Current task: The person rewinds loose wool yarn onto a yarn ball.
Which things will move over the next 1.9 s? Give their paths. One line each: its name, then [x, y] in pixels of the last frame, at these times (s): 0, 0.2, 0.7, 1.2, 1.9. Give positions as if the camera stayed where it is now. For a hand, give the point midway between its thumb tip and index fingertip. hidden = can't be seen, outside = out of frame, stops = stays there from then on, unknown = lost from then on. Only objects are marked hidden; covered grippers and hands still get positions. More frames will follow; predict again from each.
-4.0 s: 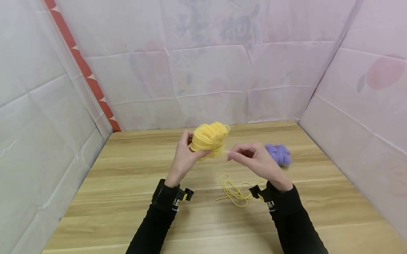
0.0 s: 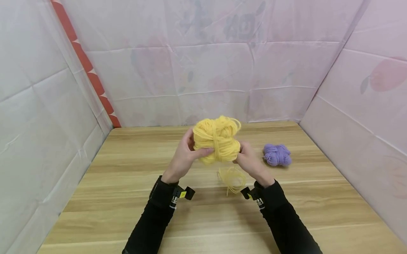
yellow yarn ball: hidden [208, 132] [207, 132] [219, 148] [226, 163]

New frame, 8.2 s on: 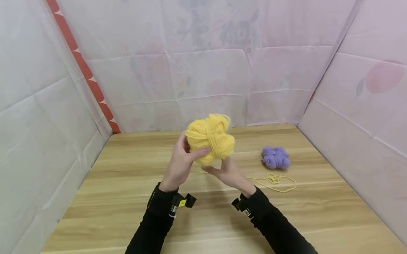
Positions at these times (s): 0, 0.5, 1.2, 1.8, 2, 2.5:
yellow yarn ball: hidden [198, 132] [220, 162] [218, 155] [206, 139] [199, 133]

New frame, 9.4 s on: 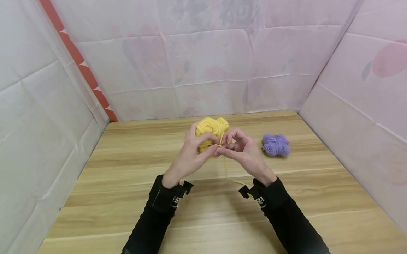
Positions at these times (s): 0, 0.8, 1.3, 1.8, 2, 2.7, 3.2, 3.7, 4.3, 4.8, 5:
left hand: [224, 147] [221, 146] [221, 147] [221, 148] [220, 148] [224, 144] [220, 148] [217, 145] [220, 146] [217, 143] [219, 141]

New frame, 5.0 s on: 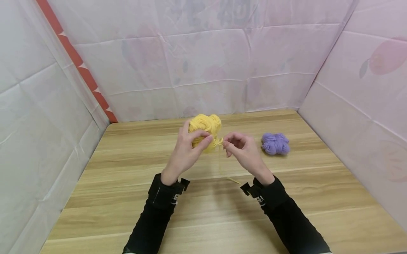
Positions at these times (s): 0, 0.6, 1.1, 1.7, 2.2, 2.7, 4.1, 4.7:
left hand: [218, 141] [212, 138] [213, 148] [219, 150] [209, 141] [217, 141] [213, 141] [222, 146]
right hand: [230, 144] [233, 143] [235, 138] [229, 141] [237, 137] [234, 140] [245, 137] [245, 141]

